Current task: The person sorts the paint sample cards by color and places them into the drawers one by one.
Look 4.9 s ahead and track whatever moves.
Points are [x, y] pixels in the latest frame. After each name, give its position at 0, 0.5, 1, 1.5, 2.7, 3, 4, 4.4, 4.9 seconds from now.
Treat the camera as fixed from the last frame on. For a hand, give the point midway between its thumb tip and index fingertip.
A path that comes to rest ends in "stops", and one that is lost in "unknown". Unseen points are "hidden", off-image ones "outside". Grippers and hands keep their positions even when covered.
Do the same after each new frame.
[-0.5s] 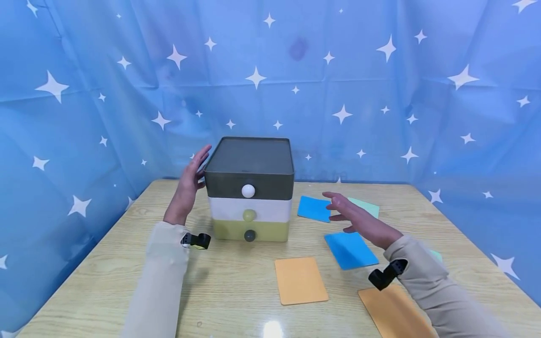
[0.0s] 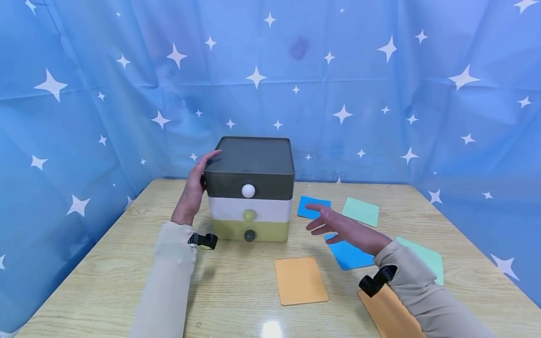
dark gray drawer with white knob: [249, 186] [249, 186] [249, 186] [250, 186] [245, 210] [244, 215] stops
orange paint sample card: [301, 280] [301, 280] [301, 280] [301, 280] [301, 280] [301, 280] [301, 280] [301, 280] [284, 275]
right hand: [319, 209] [297, 215] [259, 209] [250, 193] [246, 222] [243, 228] [285, 291] [287, 277] [282, 277]

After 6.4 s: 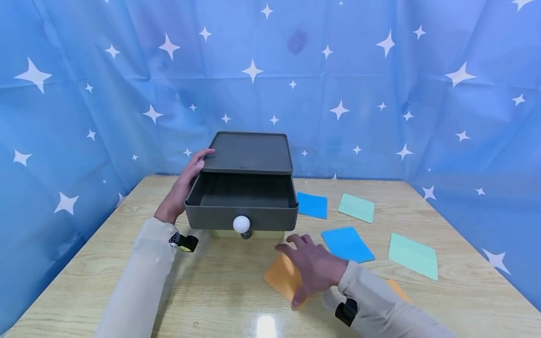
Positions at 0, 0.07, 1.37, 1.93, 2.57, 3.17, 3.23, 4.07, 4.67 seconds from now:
orange paint sample card: [292, 278] [292, 278] [295, 279] [325, 247] [325, 190] [276, 181] [272, 182] [256, 199] [256, 199]
right hand: [291, 276] [290, 280] [299, 285] [326, 253] [322, 195] [276, 188] [272, 189] [258, 181] [270, 187]

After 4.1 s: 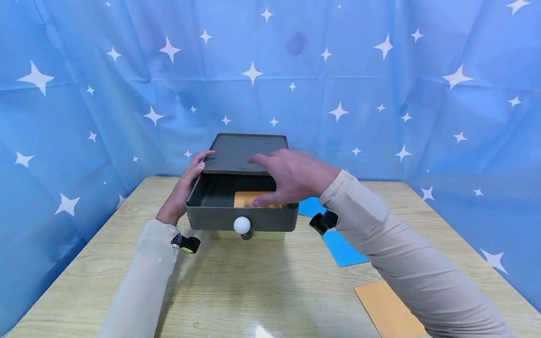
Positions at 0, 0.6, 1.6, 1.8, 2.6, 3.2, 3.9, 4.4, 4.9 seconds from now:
orange paint sample card: [389, 312] [389, 312] [389, 312] [389, 312] [389, 312] [380, 304] [379, 300] [377, 297] [377, 292]
right hand: [258, 182] [270, 188] [369, 272] [375, 280] [373, 295] [373, 290] [374, 287] stops

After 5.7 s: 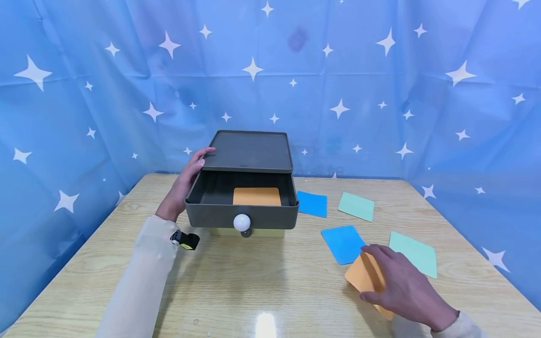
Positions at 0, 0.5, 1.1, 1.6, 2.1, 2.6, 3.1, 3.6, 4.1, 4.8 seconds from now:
orange paint sample card: [374, 283] [371, 277] [368, 270] [366, 261] [363, 253] [362, 243] [361, 235] [359, 230] [357, 223] [344, 206]
right hand: [367, 274] [361, 266] [363, 264] [363, 265] [362, 258] [360, 250] [359, 243] [357, 239] [354, 232] [343, 216]

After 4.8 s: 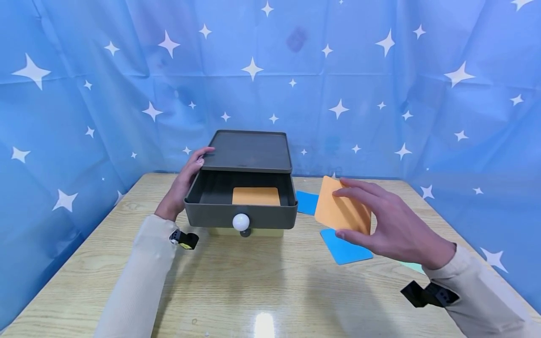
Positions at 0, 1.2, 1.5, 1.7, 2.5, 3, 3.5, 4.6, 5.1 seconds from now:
orange paint sample card: [343, 207] [304, 194] [299, 194] [294, 193] [284, 191] [271, 185] [265, 189] [265, 196] [265, 196]
right hand: [342, 216] [304, 202] [299, 203] [294, 203] [283, 200] [271, 192] [265, 191] [275, 180] [289, 185]

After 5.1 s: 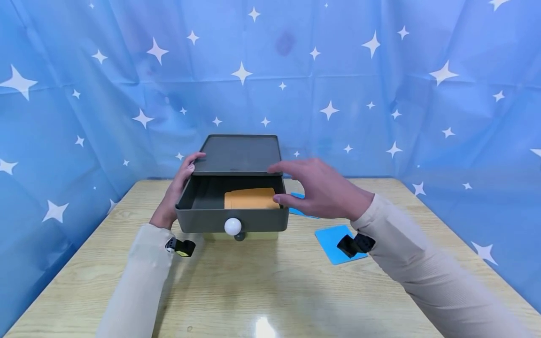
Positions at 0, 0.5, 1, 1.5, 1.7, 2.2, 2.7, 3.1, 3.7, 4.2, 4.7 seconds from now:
dark gray drawer with white knob: [232, 215] [232, 215] [232, 215] [233, 214] [234, 212] [236, 195] [238, 185] stops
right hand: [278, 186] [267, 237] [245, 252] [242, 239] [242, 233] [245, 211] [247, 203] [248, 216] [248, 223] [247, 230] [246, 228]

